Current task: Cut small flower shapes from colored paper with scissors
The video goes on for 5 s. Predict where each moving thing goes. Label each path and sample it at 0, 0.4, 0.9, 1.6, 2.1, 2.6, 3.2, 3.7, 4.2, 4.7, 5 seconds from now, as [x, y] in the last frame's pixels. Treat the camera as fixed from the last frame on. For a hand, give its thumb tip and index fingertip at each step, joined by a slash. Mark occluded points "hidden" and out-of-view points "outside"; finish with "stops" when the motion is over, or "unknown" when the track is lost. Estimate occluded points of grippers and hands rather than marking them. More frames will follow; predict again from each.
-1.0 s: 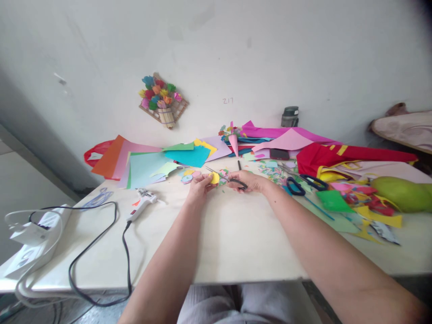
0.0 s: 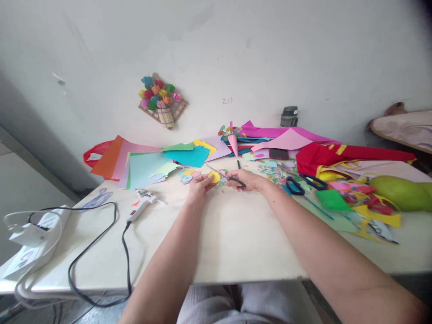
black-handled scissors: [228, 177] [231, 168] [228, 168] [229, 170] [226, 178] stops
small round yellow paper cutout: [215, 177] [219, 179] [225, 185] [216, 175] [208, 171] stops
left hand: [214, 176]/[211, 179] [219, 180]/[216, 181] [225, 185]/[222, 185] [218, 176]/[215, 180] [211, 173]/[207, 175] stops
right hand: [224, 184]/[228, 182] [227, 180]/[229, 172] [224, 178]/[223, 169] [219, 178]/[224, 170] [219, 184]/[224, 183] [219, 187]/[223, 184] stops

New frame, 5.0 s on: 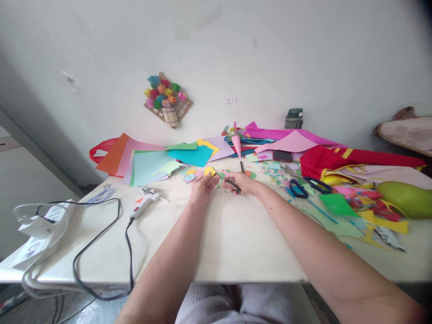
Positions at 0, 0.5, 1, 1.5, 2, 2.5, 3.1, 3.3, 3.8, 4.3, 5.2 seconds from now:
black-handled scissors: [227, 181] [227, 181] [228, 180] [228, 180] [229, 180] [229, 180] [229, 180] [229, 180] [228, 180] [228, 180] [231, 170]
small round yellow paper cutout: [209, 172] [209, 172] [209, 171] [210, 171] [211, 174] [212, 174] [213, 175] [214, 176] [215, 176] [215, 176] [228, 185]
left hand: [212, 173]/[211, 173] [212, 173]/[210, 174] [212, 174]/[211, 173] [213, 173]/[212, 173] [213, 174]/[210, 175] [213, 174]/[209, 175] [214, 173]/[210, 175] [214, 173]/[210, 176] [214, 174]/[212, 176] [216, 175]/[210, 179] [228, 185]/[224, 186]
right hand: [220, 185]/[223, 184] [219, 187]/[224, 184] [219, 187]/[223, 184] [219, 187]/[223, 183] [222, 187]/[225, 184] [222, 188]/[225, 183] [223, 186]/[225, 182] [222, 187]/[225, 183] [221, 188]/[226, 183] [221, 187]/[226, 182] [227, 180]/[226, 171]

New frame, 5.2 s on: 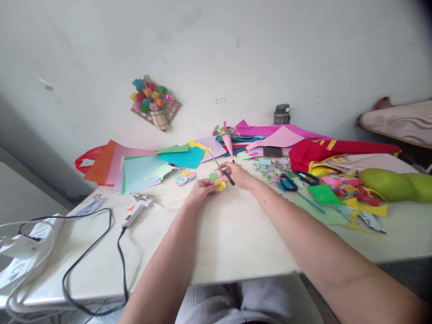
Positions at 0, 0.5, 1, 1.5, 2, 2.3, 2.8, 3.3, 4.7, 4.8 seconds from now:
black-handled scissors: [223, 170] [224, 172] [224, 173] [225, 178] stops
small round yellow paper cutout: [220, 185] [213, 178] [207, 173] [204, 172] stops
left hand: [220, 185]/[217, 187] [215, 179]/[212, 182] [209, 175]/[207, 177] [207, 176]/[199, 180] [207, 176]/[202, 179] stops
right hand: [219, 180]/[218, 171] [219, 179]/[218, 169] [215, 180]/[221, 176] [218, 187]/[223, 183] stops

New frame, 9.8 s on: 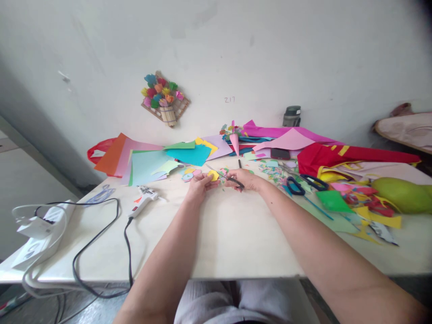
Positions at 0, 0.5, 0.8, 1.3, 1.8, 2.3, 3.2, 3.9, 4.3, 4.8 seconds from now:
black-handled scissors: [228, 178] [232, 168] [231, 166] [228, 170] [228, 169] [230, 173] [229, 178] stops
small round yellow paper cutout: [213, 176] [217, 177] [221, 181] [220, 181] [218, 177] [213, 174] stops
left hand: [214, 175]/[210, 179] [217, 179]/[214, 181] [221, 182]/[217, 183] [221, 182]/[217, 183] [218, 179]/[216, 182] [214, 175]/[213, 176] stops
right hand: [222, 187]/[226, 182] [226, 179]/[230, 171] [225, 176]/[227, 168] [224, 177]/[223, 168] [221, 178]/[224, 168] [221, 180]/[227, 178] [223, 187]/[228, 185] stops

